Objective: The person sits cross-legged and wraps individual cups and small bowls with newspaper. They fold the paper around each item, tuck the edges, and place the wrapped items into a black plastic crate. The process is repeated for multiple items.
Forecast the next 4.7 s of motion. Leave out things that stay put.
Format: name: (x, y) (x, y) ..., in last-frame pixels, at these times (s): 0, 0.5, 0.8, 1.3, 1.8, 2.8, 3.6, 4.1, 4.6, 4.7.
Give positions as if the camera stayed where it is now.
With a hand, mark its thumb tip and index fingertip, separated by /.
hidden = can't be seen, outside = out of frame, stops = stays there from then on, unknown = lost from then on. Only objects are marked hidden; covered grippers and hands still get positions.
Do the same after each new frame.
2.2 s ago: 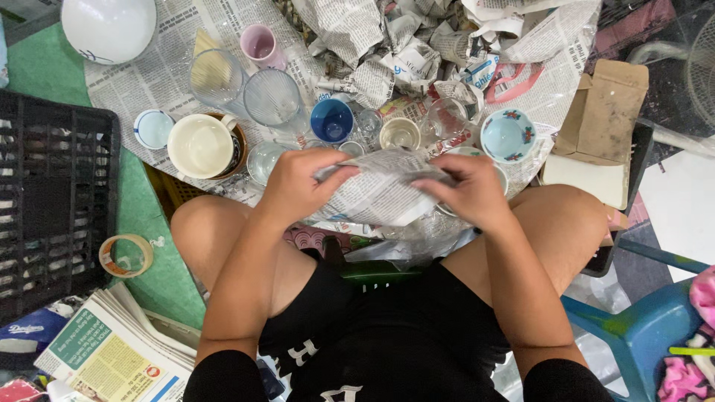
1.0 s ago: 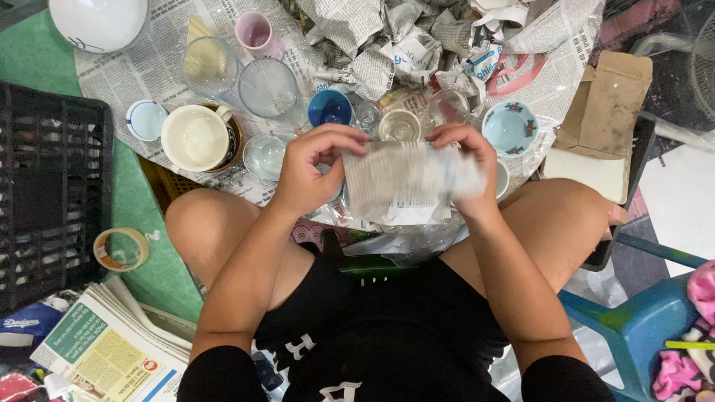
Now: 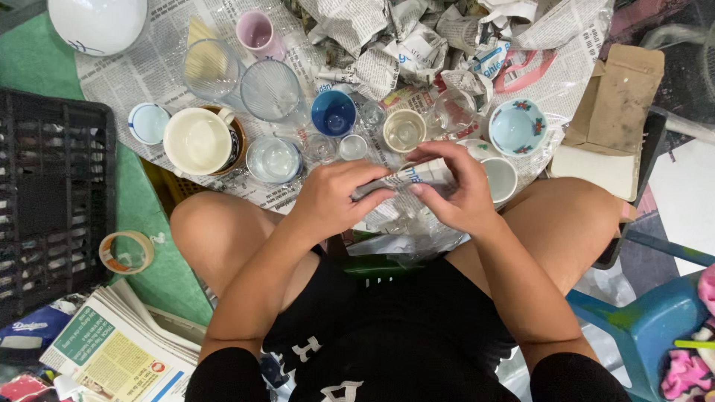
newspaper piece with blue 'Khai pha' headline: (404, 179) (403, 207) (396, 214) (407, 171) (404, 161) (395, 182) (393, 195) (412, 185) (437, 175) (438, 174)
left hand: (394, 194)/(386, 170) (390, 202)/(384, 188) (386, 189)/(382, 188) (382, 170)/(369, 175) (372, 167)/(364, 167) (375, 170)/(378, 150) (389, 179)/(387, 170) (355, 175)/(359, 174) (229, 162)/(370, 125) (231, 170)/(374, 133)
right hand: (416, 188)/(426, 152) (423, 183)/(434, 181) (417, 181)/(421, 172) (426, 178)/(457, 116) (421, 163)/(419, 161) (412, 178)/(425, 145) (409, 174)/(407, 165) (440, 154)/(435, 150) (467, 143)/(464, 137) (469, 143)/(465, 136)

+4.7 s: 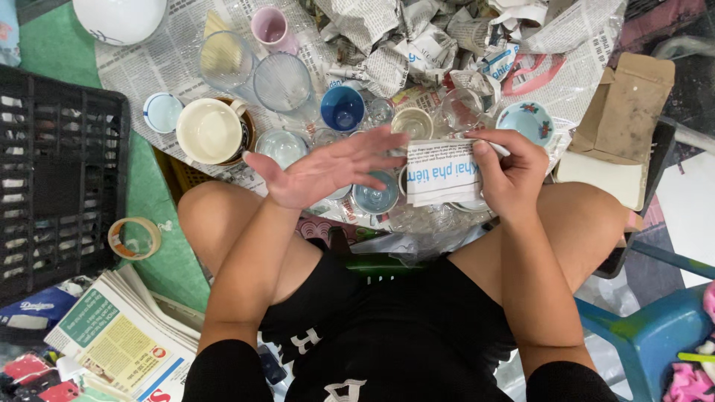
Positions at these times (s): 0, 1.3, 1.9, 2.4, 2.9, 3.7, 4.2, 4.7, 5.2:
newspaper piece with blue 'Khai pha' headline: (446, 172) (268, 175) outside outside hidden hidden hidden hidden hidden
newspaper sheet with blue 'gỡ nút' headline: (429, 49) (429, 49) (429, 49) (429, 49) (429, 49) (429, 49) (419, 52) (415, 14) (411, 150)
left hand: (243, 158)/(385, 127) (242, 173)/(240, 152) outside outside outside (380, 73)/(365, 53) (406, 72)/(411, 64) (417, 26)/(409, 9) (401, 181)/(406, 178)
right hand: (479, 142)/(475, 134) (380, 189)/(391, 161) (228, 275)/(196, 251) (231, 283)/(209, 247) (254, 276)/(236, 244) (402, 197)/(412, 171) (407, 194)/(416, 168) (416, 192)/(424, 165) (465, 157)/(436, 113)

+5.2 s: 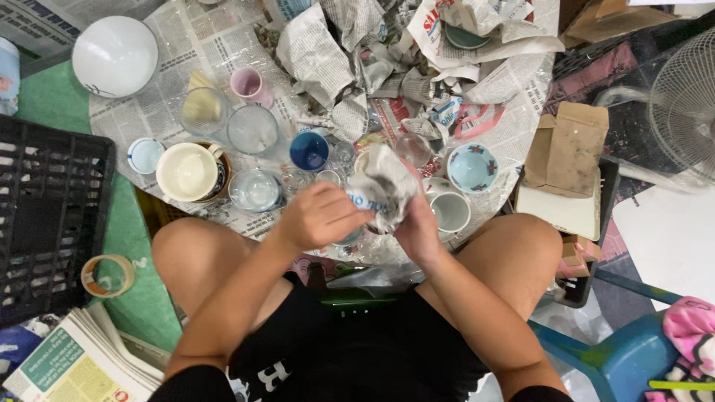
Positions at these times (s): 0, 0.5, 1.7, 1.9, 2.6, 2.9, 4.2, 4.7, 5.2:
newspaper sheet with blue 'gỡ nút' headline: (382, 188) (378, 201) (394, 206) (394, 200) (385, 186) (388, 205) (478, 140) (393, 185) (358, 221)
small pale grey-white ceramic cup: hidden hidden hidden hidden (408, 198) hidden (392, 97) (386, 98) (386, 98)
left hand: (367, 217)/(369, 214) (355, 231)/(353, 207) (327, 206)/(316, 204) (339, 205)/(327, 181) (306, 173)/(292, 163) (348, 236)/(348, 225) (379, 118)/(378, 113) (372, 86)/(387, 66) (338, 199)/(334, 142)
right hand: (420, 195)/(398, 156) (362, 239)/(383, 173) (466, 190)/(426, 163) (443, 198)/(419, 175) (449, 197)/(418, 192) (414, 203)/(387, 199) (536, 152)/(514, 125) (437, 175)/(422, 156) (396, 193)/(386, 179)

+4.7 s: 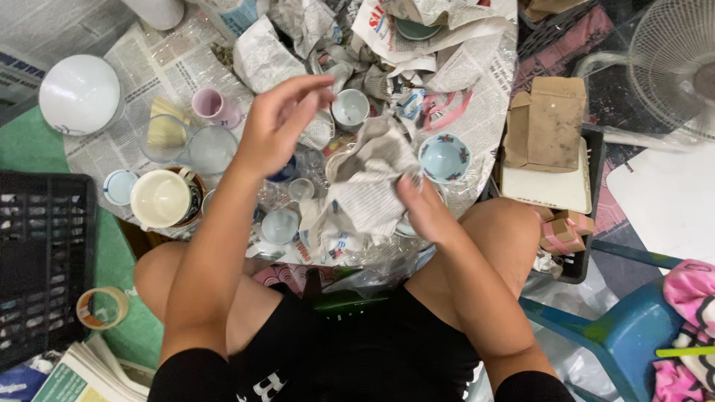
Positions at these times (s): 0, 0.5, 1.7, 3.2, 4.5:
newspaper sheet with blue 'gỡ nút' headline: (369, 190) (330, 234) (326, 225) (315, 216) (335, 205)
left hand: (319, 100)/(331, 78) (303, 216)/(290, 160) (253, 178)/(256, 170) (235, 178)/(236, 169) (266, 207)/(267, 176)
right hand: (405, 177)/(392, 158) (366, 201)/(356, 187) (367, 179)/(372, 190) (360, 205)/(360, 175) (383, 177)/(388, 164)

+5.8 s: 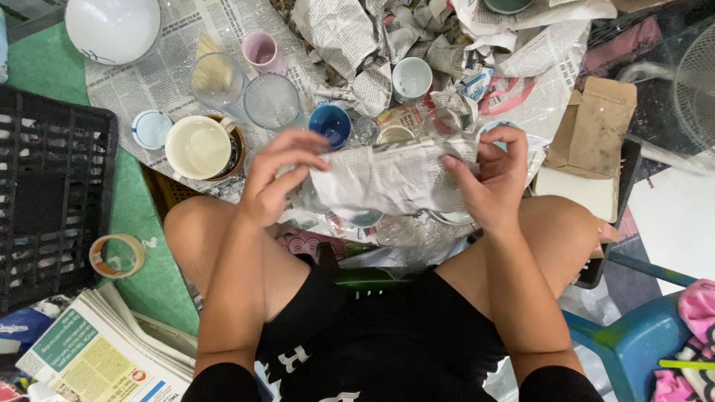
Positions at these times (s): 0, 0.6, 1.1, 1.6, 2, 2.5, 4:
newspaper sheet with blue 'gỡ nút' headline: (393, 179) (351, 218) (336, 221) (370, 226) (364, 219) (375, 221) (390, 176)
left hand: (309, 171)/(328, 166) (341, 198)/(335, 180) (334, 193)/(330, 186) (340, 206)/(333, 199) (342, 196)/(331, 193) (335, 203)/(332, 199) (353, 164)/(347, 159)
right hand: (450, 161)/(484, 140) (401, 203)/(408, 193) (400, 197)/(402, 164) (436, 172)/(428, 177) (424, 208)/(434, 145) (441, 166)/(440, 166) (423, 175)/(431, 145)

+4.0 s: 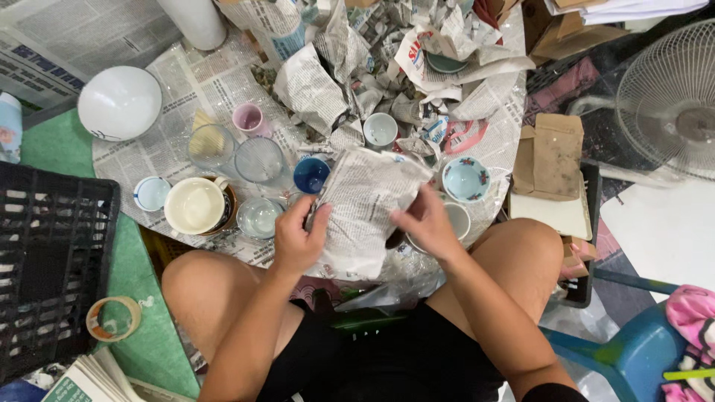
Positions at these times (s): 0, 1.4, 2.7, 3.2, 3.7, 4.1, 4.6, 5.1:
newspaper sheet with blue 'gỡ nút' headline: (363, 212) (365, 234) (359, 251) (363, 236) (361, 195) (361, 227) (358, 223) (354, 224)
left hand: (328, 206)/(323, 202) (308, 216)/(327, 214) (351, 232)/(348, 220) (346, 235)/(335, 233) (338, 212)/(337, 206) (342, 222)/(345, 212) (332, 232)/(345, 217) (339, 217)/(341, 201)
right hand: (393, 208)/(396, 181) (410, 202)/(390, 205) (376, 220)/(368, 210) (378, 208)/(382, 192) (382, 210)/(383, 204) (381, 212)/(379, 210) (374, 217)/(381, 177) (377, 209)/(375, 205)

